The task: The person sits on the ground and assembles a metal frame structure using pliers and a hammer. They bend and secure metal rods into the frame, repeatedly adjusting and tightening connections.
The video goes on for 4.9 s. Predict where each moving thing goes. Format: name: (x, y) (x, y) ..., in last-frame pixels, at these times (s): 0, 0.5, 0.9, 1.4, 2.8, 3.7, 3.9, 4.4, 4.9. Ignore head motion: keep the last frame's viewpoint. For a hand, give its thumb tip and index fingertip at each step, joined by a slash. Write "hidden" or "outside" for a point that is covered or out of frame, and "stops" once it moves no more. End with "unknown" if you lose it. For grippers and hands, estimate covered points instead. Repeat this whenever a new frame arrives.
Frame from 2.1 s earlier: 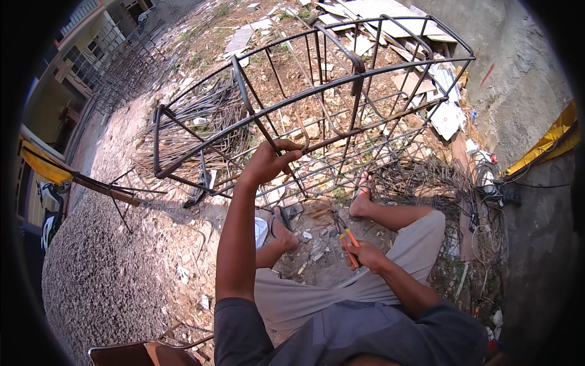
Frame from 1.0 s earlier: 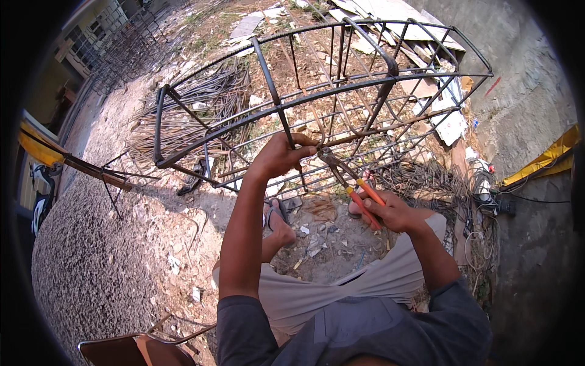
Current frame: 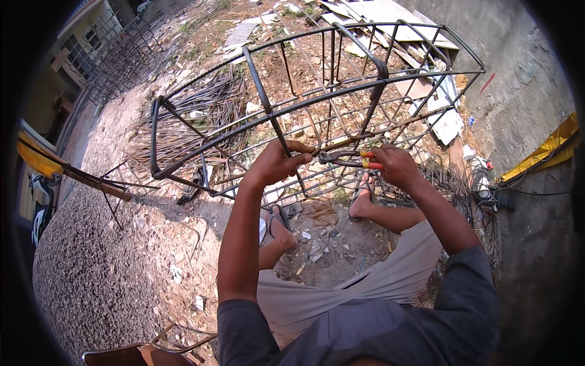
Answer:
orange-handled pliers: (353, 159) (342, 194) (343, 187) (346, 183) (343, 180) (337, 197) (339, 191) (338, 192) (335, 194)
left hand: (312, 159)/(311, 154) (310, 162)/(310, 155) (294, 164)/(276, 162) (280, 172)/(275, 167) (275, 174)/(267, 174) (282, 168)/(273, 168) stops
right hand: (375, 162)/(372, 151) (361, 216)/(343, 220) (352, 214)/(358, 185) (353, 204)/(363, 178) (361, 200)/(364, 178) (344, 209)/(332, 219) (338, 223)/(347, 207) (343, 220)/(344, 205) (341, 207)/(330, 223)

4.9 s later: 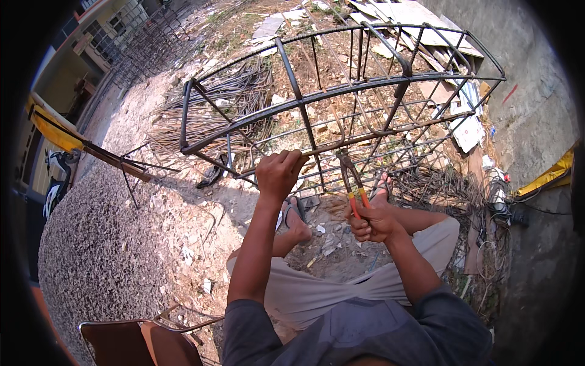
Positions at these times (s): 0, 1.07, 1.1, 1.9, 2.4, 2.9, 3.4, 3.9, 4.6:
orange-handled pliers: (354, 187) (359, 185) (359, 184) (344, 199) (335, 212) (394, 244) (323, 276) stops
thin tie wire: hidden hidden hidden hidden hidden hidden hidden (268, 153) (276, 185)
left hand: (307, 157)/(298, 157) (305, 158)/(297, 157) (305, 158)/(297, 157) (318, 184)/(310, 156) (298, 157)/(304, 149) (287, 146)/(296, 143) (288, 147)/(299, 144) (296, 163)/(296, 153) (249, 177)/(247, 166)
right hand: (359, 201)/(347, 215) (353, 202)/(355, 200) (352, 200)/(358, 199) (334, 223)/(328, 212) (333, 225)/(325, 211) (394, 249)/(401, 223) (338, 273)/(325, 257) (286, 178)/(274, 170) (292, 191)/(287, 185)

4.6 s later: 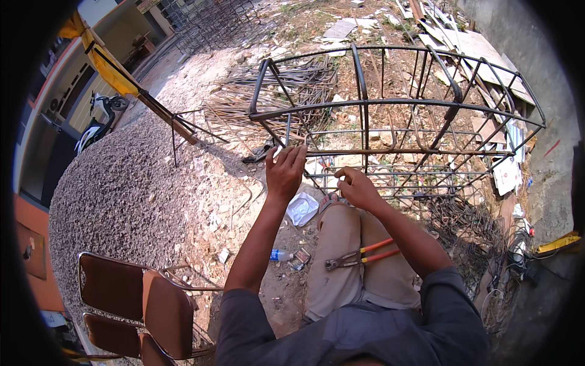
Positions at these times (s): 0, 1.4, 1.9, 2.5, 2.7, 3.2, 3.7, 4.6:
thin tie wire: (325, 175) (306, 159) stops
right hand: (338, 184)/(335, 177) (306, 163)/(307, 154) (308, 162)/(313, 160) (308, 161)/(308, 163) (312, 158)/(316, 163) (314, 155)/(314, 162) (309, 153)/(307, 154) (307, 155)/(309, 158)

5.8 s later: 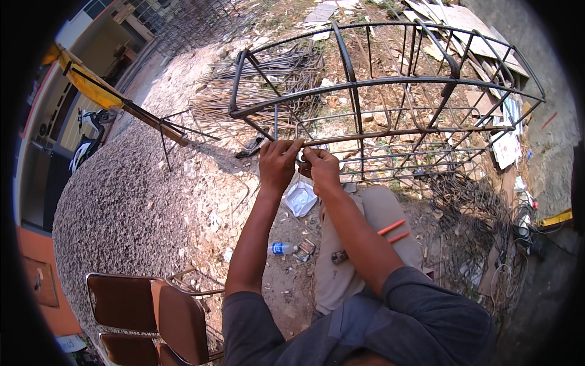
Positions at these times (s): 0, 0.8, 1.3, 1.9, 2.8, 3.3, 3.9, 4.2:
orange-handled pliers: (344, 255) (344, 255) (344, 255) (344, 255) (360, 255) (345, 222) (300, 196) (299, 194)
right hand: (306, 148)/(305, 154) (305, 147)/(304, 152) (305, 149)/(306, 154) (299, 151)/(303, 155) (371, 247)/(370, 224) (355, 227)/(356, 226) (320, 199)/(323, 194) (322, 195)/(326, 191)

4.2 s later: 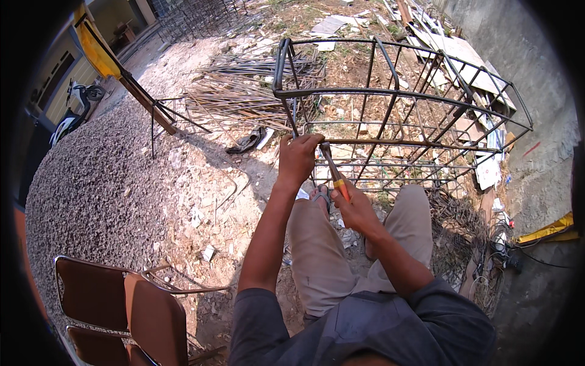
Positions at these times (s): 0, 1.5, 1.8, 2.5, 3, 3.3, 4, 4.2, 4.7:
orange-handled pliers: (337, 179) (356, 173) (354, 173) (335, 183) (335, 185) (336, 182) (328, 187) (340, 185) (325, 183)
left hand: (312, 145)/(322, 137) (313, 146)/(321, 137) (311, 149)/(321, 138) (310, 147)/(317, 139) (308, 149)/(316, 140) (309, 148)/(315, 141) (308, 148)/(314, 139) (310, 148)/(315, 141) (302, 145)/(310, 137)
right hand: (334, 191)/(336, 189) (355, 198)/(359, 191) (357, 195)/(361, 173) (329, 199)/(324, 202) (336, 207)/(321, 208) (333, 198)/(338, 190) (319, 216)/(314, 203) (344, 210)/(327, 207) (318, 198)/(317, 203)

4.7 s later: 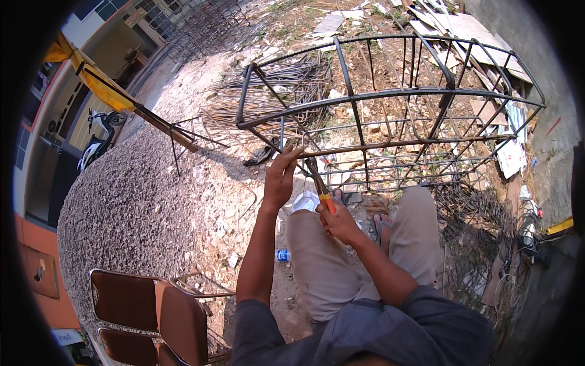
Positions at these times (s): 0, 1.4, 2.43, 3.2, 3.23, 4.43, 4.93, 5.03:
orange-handled pliers: (324, 192) (339, 207) (412, 247) stops
thin tie wire: hidden (313, 183) (363, 181) (347, 165) (347, 164) (354, 152) stops
left hand: (292, 160)/(299, 151) (317, 184)/(321, 184) (353, 172)/(355, 172) (337, 153)/(333, 147) (337, 148)/(333, 142) (350, 156)/(353, 151) (351, 154)/(348, 145) (348, 155)/(346, 147)
right hand: (318, 207)/(319, 212) (337, 207)/(320, 213) (370, 193)/(370, 182) (355, 162)/(353, 165) (355, 159)/(353, 163) (352, 154)/(350, 154) (348, 161)/(346, 155) (351, 160)/(346, 156)

